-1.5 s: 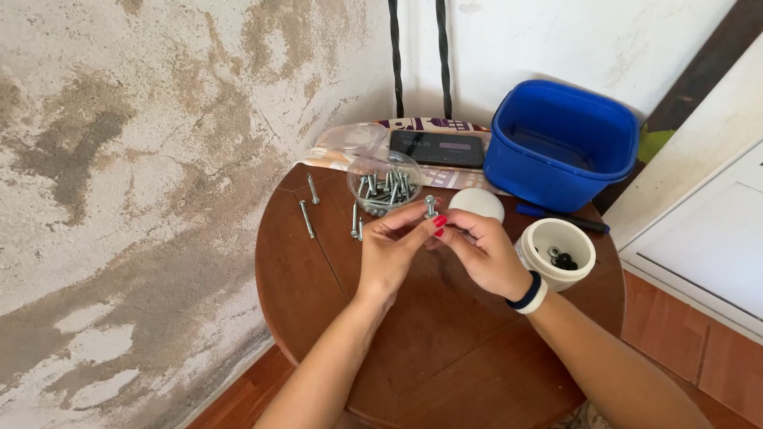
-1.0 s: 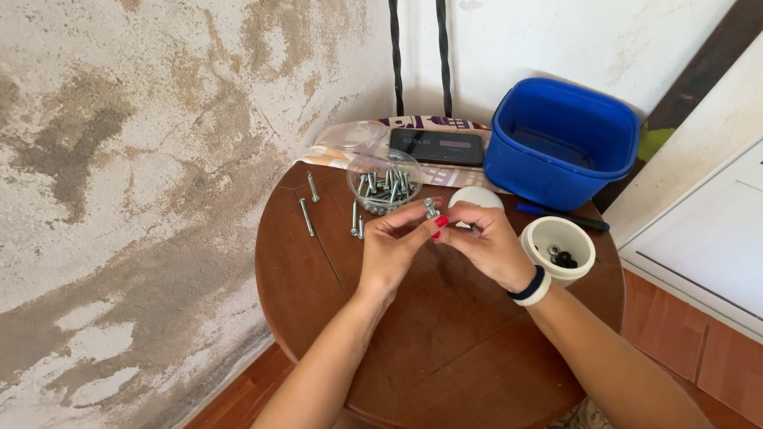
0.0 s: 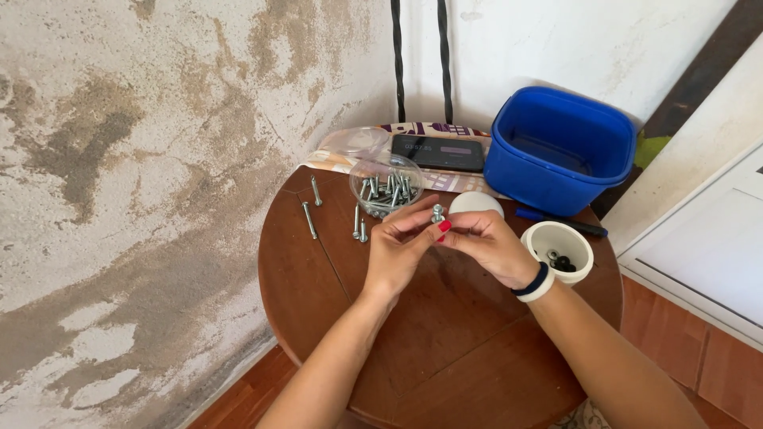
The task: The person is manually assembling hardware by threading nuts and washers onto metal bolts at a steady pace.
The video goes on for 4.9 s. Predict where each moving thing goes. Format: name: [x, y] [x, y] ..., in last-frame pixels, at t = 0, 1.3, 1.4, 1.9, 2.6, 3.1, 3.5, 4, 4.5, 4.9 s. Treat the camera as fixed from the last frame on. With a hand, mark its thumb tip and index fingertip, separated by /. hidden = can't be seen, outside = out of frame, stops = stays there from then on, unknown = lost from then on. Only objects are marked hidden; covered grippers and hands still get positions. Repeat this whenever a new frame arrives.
right hand: [429, 233]/[423, 228] [436, 237]/[436, 231] [436, 242]/[445, 227] [436, 229]/[428, 223] [433, 238]/[438, 230] [435, 228]/[427, 224] [424, 241]/[431, 218] [430, 243]/[439, 226] [430, 237]/[430, 225] [426, 237]/[431, 222]

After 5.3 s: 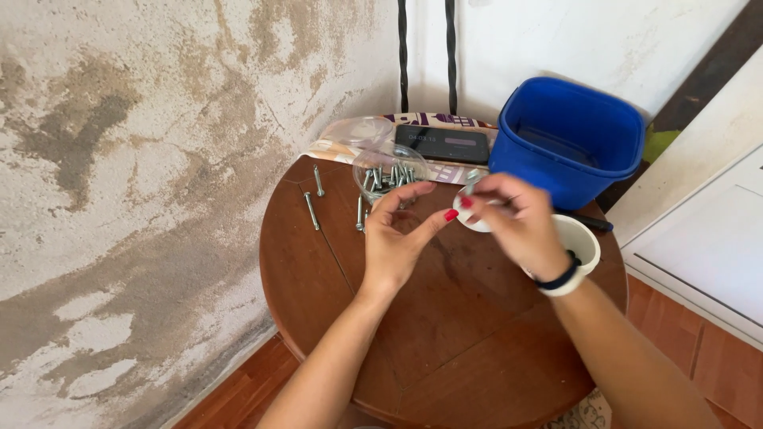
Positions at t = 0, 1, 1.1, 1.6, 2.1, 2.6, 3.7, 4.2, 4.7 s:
long steel bolt: [366, 217] [366, 217] [366, 217] [366, 217] [366, 217] [366, 217] [368, 223] [447, 196] [473, 194]
small black washer: hidden hidden hidden hidden hidden [498, 228] [498, 299] [484, 270] [458, 235]
left hand: [455, 215]/[431, 187] [448, 219]/[445, 205] [438, 213]/[438, 198] [459, 243]/[462, 229] [475, 268]/[481, 257] [490, 257]/[486, 234] [494, 306]/[493, 306] [482, 277]/[482, 267] [436, 203]/[432, 192]
right hand: [470, 199]/[473, 188] [558, 240]/[552, 241] [553, 249]/[545, 244] [568, 248]/[551, 249] [566, 246]/[542, 248] [514, 224]/[501, 201] [373, 221]/[367, 222] [446, 199]/[447, 170] [476, 197]/[481, 157]

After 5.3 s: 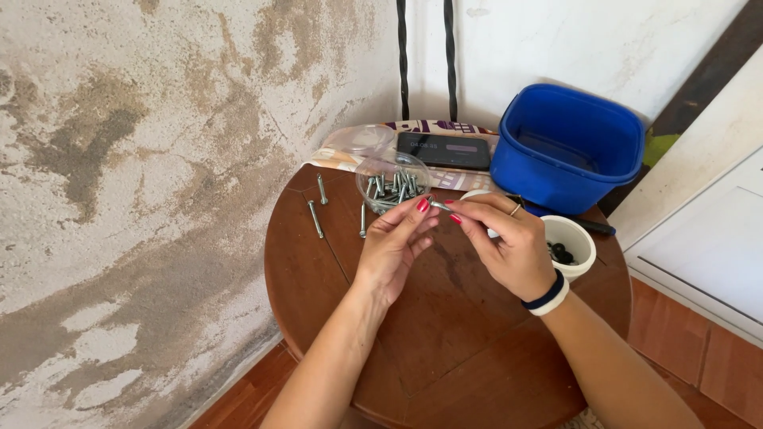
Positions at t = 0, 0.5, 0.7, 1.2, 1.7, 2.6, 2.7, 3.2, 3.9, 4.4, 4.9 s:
small black washer: [428, 201] [430, 202] [425, 197] [430, 203] [430, 202] [430, 203] [433, 204] [431, 204] [436, 206] [432, 204] [441, 210]
left hand: [424, 205]/[429, 197] [433, 207]/[427, 196] [424, 201]/[419, 191] [435, 208]/[426, 195] [432, 207]/[425, 196] [435, 207]/[424, 193] [439, 209]/[427, 194] [437, 208]/[427, 195] [443, 212]/[433, 198] [434, 210]/[427, 199] [447, 215]/[442, 200]
right hand: [457, 213]/[447, 207] [458, 213]/[453, 201] [457, 214]/[456, 197] [468, 200]/[455, 198] [467, 202]/[449, 239] [455, 212]/[450, 201] [458, 209]/[446, 207] [449, 220]/[446, 205] [463, 204]/[447, 220] [454, 210]/[445, 207] [464, 199]/[449, 236]

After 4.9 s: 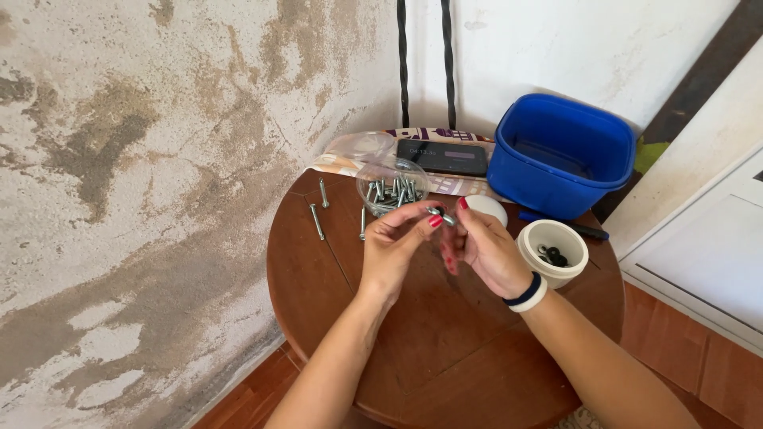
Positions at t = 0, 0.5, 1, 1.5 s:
long steel bolt: [444, 216] [428, 213] [439, 219] [438, 219]
small black washer: [438, 212] [421, 208] [435, 217] [433, 216]
left hand: [442, 216]/[438, 202] [426, 207]/[417, 200] [445, 222]/[436, 208] [445, 222]/[435, 209]
right hand: [460, 201]/[445, 237] [437, 226]/[444, 212] [461, 204]/[451, 247] [454, 207]/[439, 232]

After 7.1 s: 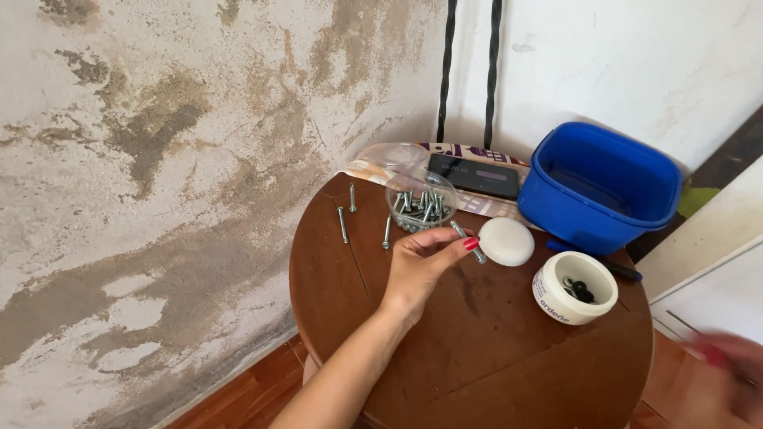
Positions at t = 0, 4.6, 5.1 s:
right hand: [704, 351]/[693, 344] [483, 236]/[469, 259] [482, 236]/[468, 259]

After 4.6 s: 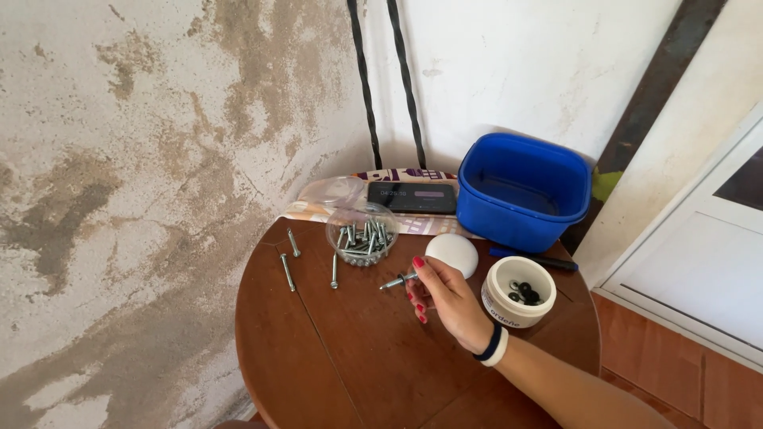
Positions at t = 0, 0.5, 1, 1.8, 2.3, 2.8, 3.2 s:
long steel bolt: [399, 281] [399, 279] [398, 282] [410, 252] [403, 265] [407, 275] [404, 272]
small black washer: [402, 280] [402, 278] [400, 281] [412, 252] [404, 264] [410, 274] [409, 270]
right hand: [417, 259]/[409, 284] [416, 259]/[408, 284] [417, 261]/[407, 285] [428, 258]/[429, 247] [421, 265]/[422, 254] [425, 253]/[426, 280] [419, 266]/[416, 256]

